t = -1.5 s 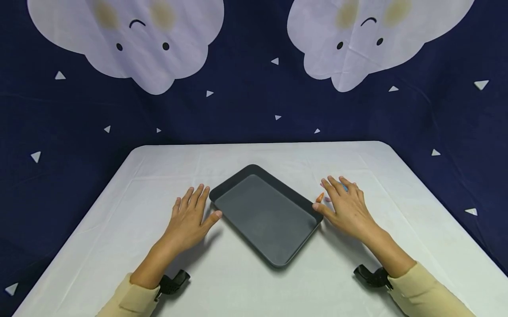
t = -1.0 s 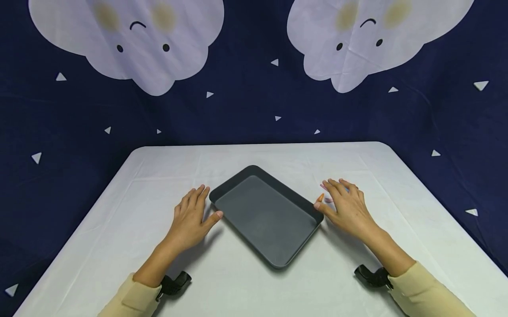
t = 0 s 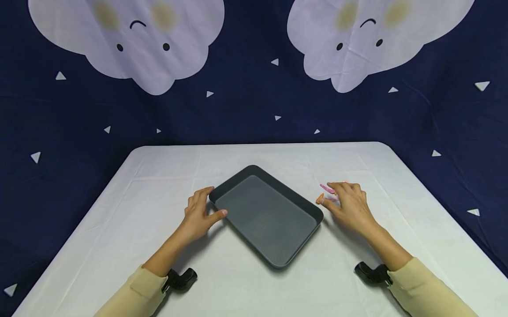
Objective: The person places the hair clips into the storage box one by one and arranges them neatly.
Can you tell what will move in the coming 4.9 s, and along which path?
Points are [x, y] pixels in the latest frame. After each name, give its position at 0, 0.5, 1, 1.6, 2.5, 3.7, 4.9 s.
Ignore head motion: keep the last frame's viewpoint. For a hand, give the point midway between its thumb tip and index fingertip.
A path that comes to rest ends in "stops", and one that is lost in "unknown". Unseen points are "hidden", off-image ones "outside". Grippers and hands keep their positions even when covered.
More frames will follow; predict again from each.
dark gray rectangular tray: [267, 216] [266, 216] [266, 216] [269, 220] [275, 231] stops
orange hair clip: [320, 199] [320, 199] [320, 199] [319, 198] [319, 198] [302, 185] [259, 200]
left hand: [220, 199] [221, 199] [221, 200] [222, 203] [226, 213] stops
right hand: [326, 193] [327, 195] [324, 196] [322, 197] [320, 199] [303, 185] [258, 201]

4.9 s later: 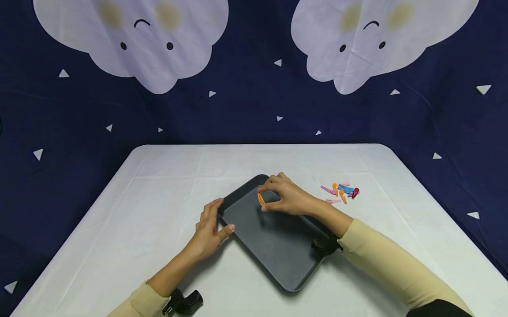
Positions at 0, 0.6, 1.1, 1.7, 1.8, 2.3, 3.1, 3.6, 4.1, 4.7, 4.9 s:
orange hair clip: [261, 200] [247, 214] [241, 225] [239, 230] [239, 230] stops
right hand: [260, 201] [247, 216] [240, 226] [237, 232] [237, 233] [237, 235] [249, 213] [275, 192] [304, 186] [328, 190] [331, 195]

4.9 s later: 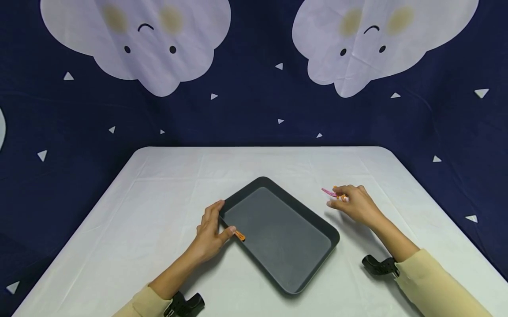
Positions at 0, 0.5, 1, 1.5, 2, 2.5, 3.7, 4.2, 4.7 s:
light pink hair clip: [334, 203] [334, 203] [334, 203] [334, 204] [335, 204] [334, 204] [323, 186] [308, 184] [291, 186]
right hand: [332, 197] [337, 204] [333, 204] [335, 203] [335, 204] [335, 204] [323, 186] [308, 184] [290, 187]

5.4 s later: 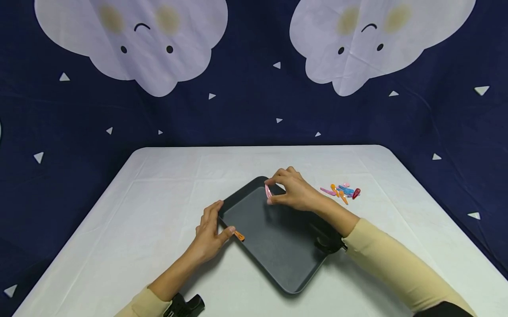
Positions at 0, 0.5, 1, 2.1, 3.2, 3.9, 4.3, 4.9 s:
light pink hair clip: [268, 192] [256, 202] [247, 213] [242, 226] stops
right hand: [267, 193] [254, 204] [246, 214] [240, 228] [240, 232] [240, 233] [240, 232] [243, 223]

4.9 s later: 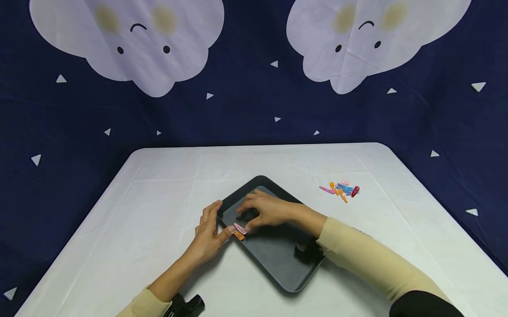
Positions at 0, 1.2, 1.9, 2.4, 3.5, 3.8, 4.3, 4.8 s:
right hand: [242, 222] [278, 189] [305, 179] [316, 179] [334, 182] [336, 182] [334, 185] [331, 187]

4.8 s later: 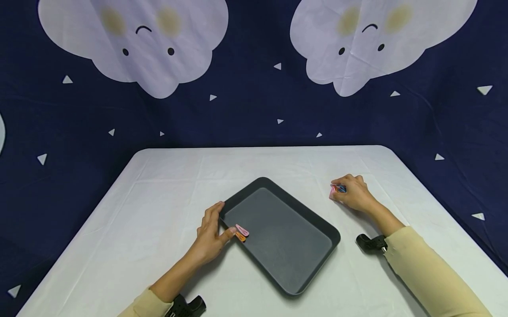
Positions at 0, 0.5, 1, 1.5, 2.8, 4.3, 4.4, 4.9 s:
bright pink hair clip: [333, 192] [333, 192] [332, 192] [332, 191] [314, 178] [271, 190] [268, 191] [258, 200]
right hand: [334, 189] [335, 190] [333, 191] [334, 190] [314, 179] [270, 190] [267, 192] [257, 201]

